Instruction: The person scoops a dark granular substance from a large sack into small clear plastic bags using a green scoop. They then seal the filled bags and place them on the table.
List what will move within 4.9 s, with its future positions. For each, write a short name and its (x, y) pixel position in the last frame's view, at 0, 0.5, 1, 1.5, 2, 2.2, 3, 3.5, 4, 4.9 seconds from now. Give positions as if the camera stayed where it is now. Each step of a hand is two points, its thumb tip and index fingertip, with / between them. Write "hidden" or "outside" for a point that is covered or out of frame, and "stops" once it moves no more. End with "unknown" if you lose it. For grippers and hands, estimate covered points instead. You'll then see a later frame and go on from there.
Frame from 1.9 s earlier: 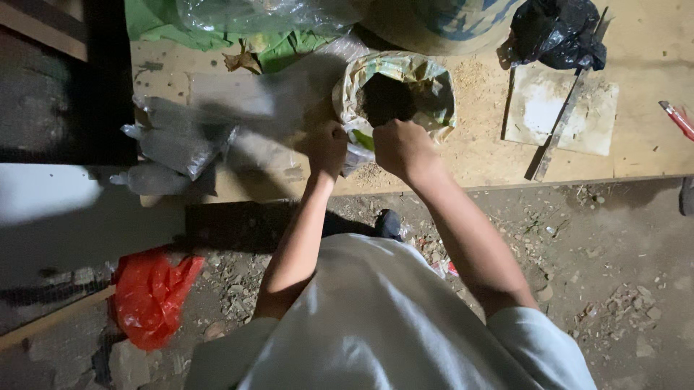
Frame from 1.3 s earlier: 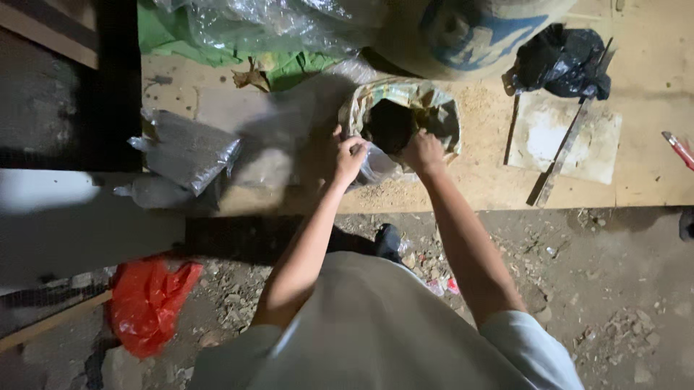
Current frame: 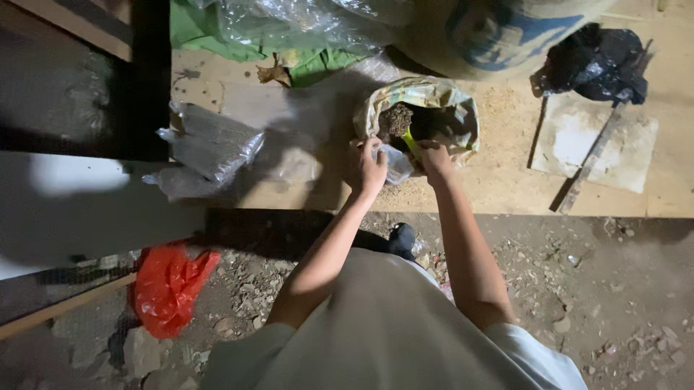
green plastic scoop: (404, 131) (436, 138) (429, 163) (423, 164) (413, 167) (399, 158) (440, 135) (441, 132) (423, 148) (410, 135)
small clear plastic bag: (394, 165) (405, 161) (395, 162) (396, 166) (396, 167) (394, 161) (382, 168) (384, 173) (386, 183) (387, 186)
left hand: (386, 148)/(380, 138) (394, 162)/(383, 158) (386, 153)/(380, 150) (388, 165)/(384, 162) (392, 165)/(387, 158) (389, 163)/(388, 163) (372, 138)/(363, 139) (373, 143)/(376, 150) (376, 154)/(376, 164) (378, 157)/(374, 164)
right hand: (414, 144)/(411, 144) (452, 160)/(448, 160) (456, 178)/(450, 180) (453, 165)/(451, 172) (414, 163)/(429, 174) (422, 166)/(428, 181) (450, 156)/(451, 150) (428, 149)/(436, 152) (426, 154)/(432, 158) (398, 143)/(395, 145)

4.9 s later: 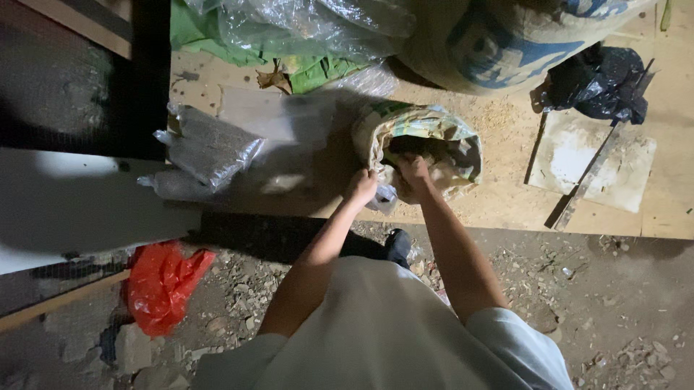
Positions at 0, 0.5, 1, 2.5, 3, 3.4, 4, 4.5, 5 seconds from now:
green plastic scoop: (408, 148) (401, 141) (420, 150) (436, 160) (444, 155) (449, 171) (463, 186) (461, 185) (429, 187)
small clear plastic bag: (383, 198) (373, 181) (390, 196) (423, 203) (390, 188) (390, 171) (398, 179) (408, 182) (406, 178)
open printed sack of dark granules: (420, 152) (438, 142) stops
left hand: (375, 169)/(371, 175) (369, 173)/(357, 142) (366, 181)/(369, 186) (420, 202)/(424, 203) (374, 174)/(377, 175) (384, 144)/(384, 140) (412, 133)/(404, 142) (426, 144)/(421, 155) (413, 139)/(406, 159)
right hand: (395, 155)/(392, 157) (410, 147)/(416, 147) (436, 160)/(438, 173) (450, 174)/(449, 180) (466, 169)/(464, 178) (488, 186)/(478, 183) (506, 193)/(493, 179) (486, 189)/(480, 178) (451, 185)/(454, 192)

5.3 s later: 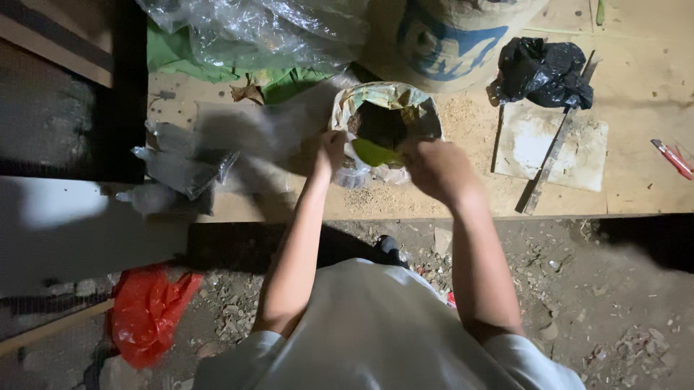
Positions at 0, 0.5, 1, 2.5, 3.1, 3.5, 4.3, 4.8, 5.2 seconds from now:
green plastic scoop: (376, 154) (387, 132) hidden (377, 138) (383, 141) (393, 148) (380, 166) (368, 168) (355, 162)
small clear plastic bag: (351, 166) (347, 165) (368, 168) (362, 160) (355, 166) (356, 165) (359, 166) (361, 169) (353, 171)
left hand: (341, 137)/(344, 144) (342, 138)/(341, 137) (365, 145)/(366, 146) (353, 148)/(349, 143) (345, 155)/(339, 155) (346, 154)/(339, 155) (352, 159)/(348, 157) (355, 164)/(355, 163) (343, 154)/(342, 152)
right hand: (408, 155)/(412, 164) (395, 141)/(399, 146) (372, 152)/(369, 147) (372, 159)/(371, 158) (385, 163)/(382, 164) (404, 173)/(403, 156) (398, 176)/(393, 168) (380, 161)/(382, 165) (369, 163)/(373, 166)

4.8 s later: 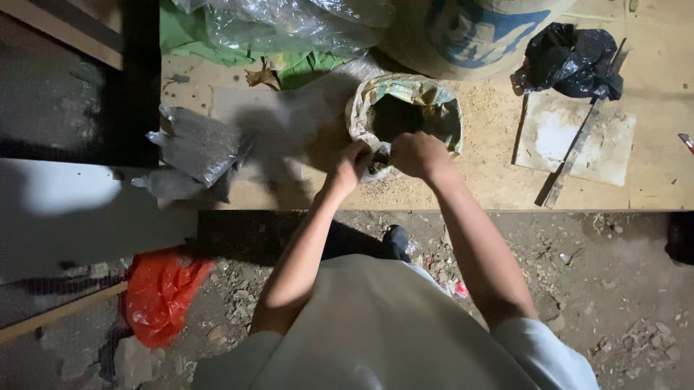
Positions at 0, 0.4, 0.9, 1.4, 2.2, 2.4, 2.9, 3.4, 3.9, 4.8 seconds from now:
green plastic scoop: (383, 160) (370, 154) (404, 135) (409, 131) (384, 122) (378, 119) (396, 128) (399, 142) (383, 149) (383, 144)
small clear plastic bag: (374, 160) (367, 163) (357, 164) (356, 172) (364, 167) (361, 166) (361, 155) (357, 143) (351, 151) (364, 151)
open printed sack of dark granules: (404, 122) (404, 122) (404, 122) (412, 125) (409, 115) (402, 118) (400, 107) stops
left hand: (369, 155)/(368, 154) (357, 144)/(356, 143) (341, 140)/(347, 139) (357, 140)/(345, 122) (364, 145)/(365, 128) (358, 144)/(355, 128) (351, 132)/(355, 128) (358, 147)/(343, 123) (344, 147)/(341, 141) (354, 149)/(356, 142)
right hand: (396, 154)/(398, 158) (384, 156)/(388, 159) (440, 139)/(432, 139) (405, 144)/(414, 139) (380, 127)/(378, 127) (383, 126)/(383, 123) (412, 146)/(408, 144) (421, 161)/(417, 163) (408, 165)/(401, 162) (395, 143)/(407, 147)

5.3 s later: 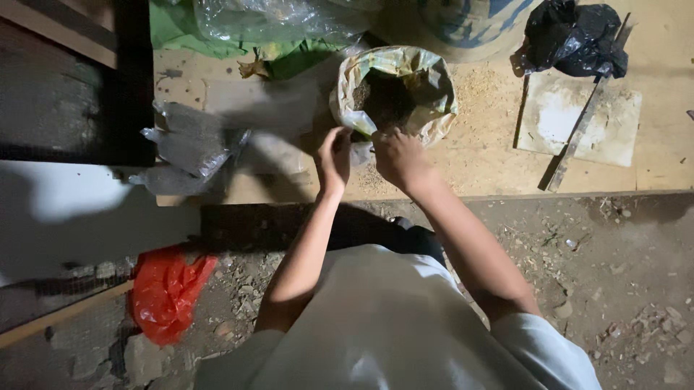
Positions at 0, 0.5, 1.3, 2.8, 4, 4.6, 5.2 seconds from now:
green plastic scoop: (362, 136) (373, 136) (402, 103) (373, 109) (376, 123) (357, 120) (405, 113)
small clear plastic bag: (359, 148) (356, 143) (360, 128) (360, 133) (356, 135) (354, 137) (354, 153)
left hand: (348, 138)/(351, 130) (343, 131)/(346, 127) (345, 116)/(346, 114) (349, 120)/(351, 115) (343, 123)/(340, 121) (340, 120)/(337, 117) (345, 124)/(339, 118)
right hand: (383, 146)/(380, 145) (414, 153)/(400, 138) (419, 113)/(420, 111) (385, 119)/(379, 117) (407, 128)/(399, 125) (394, 129)/(399, 137) (413, 131)/(412, 133)

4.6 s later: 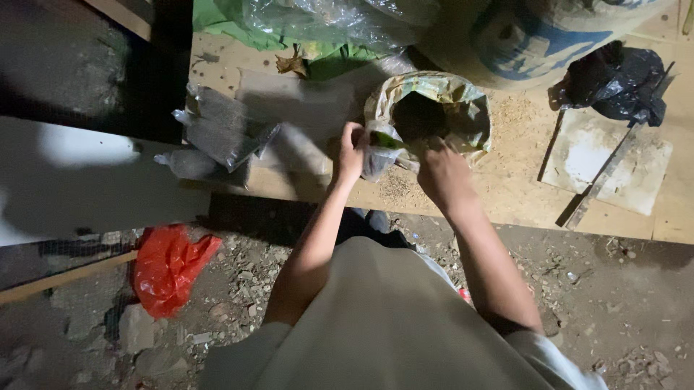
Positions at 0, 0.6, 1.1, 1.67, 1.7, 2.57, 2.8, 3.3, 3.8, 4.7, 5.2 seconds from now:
green plastic scoop: (388, 141) (433, 134) (430, 125) (424, 130) (424, 130) (414, 139) (406, 139) (396, 147) (396, 148) (430, 120) (424, 118)
small clear plastic bag: (378, 153) (374, 166) (386, 164) (366, 155) (365, 156) (371, 154) (373, 151) (370, 152) (370, 143) (392, 169) (398, 166)
left hand: (367, 133)/(364, 130) (370, 135)/(364, 128) (393, 125)/(375, 114) (398, 134)/(392, 119) (398, 135)/(393, 121) (359, 145)/(353, 139) (359, 138)/(357, 140) (360, 133)/(357, 140) (360, 122)/(359, 128) (382, 153)/(383, 152) (399, 138)/(397, 138)
right hand: (426, 156)/(429, 164) (439, 154)/(437, 155) (410, 140)/(429, 139) (402, 146)/(400, 152) (403, 150)/(402, 156) (426, 162)/(422, 164) (426, 165)/(420, 164) (415, 165)/(408, 166) (410, 164)/(409, 162) (457, 134)/(456, 141) (423, 134)/(425, 139)

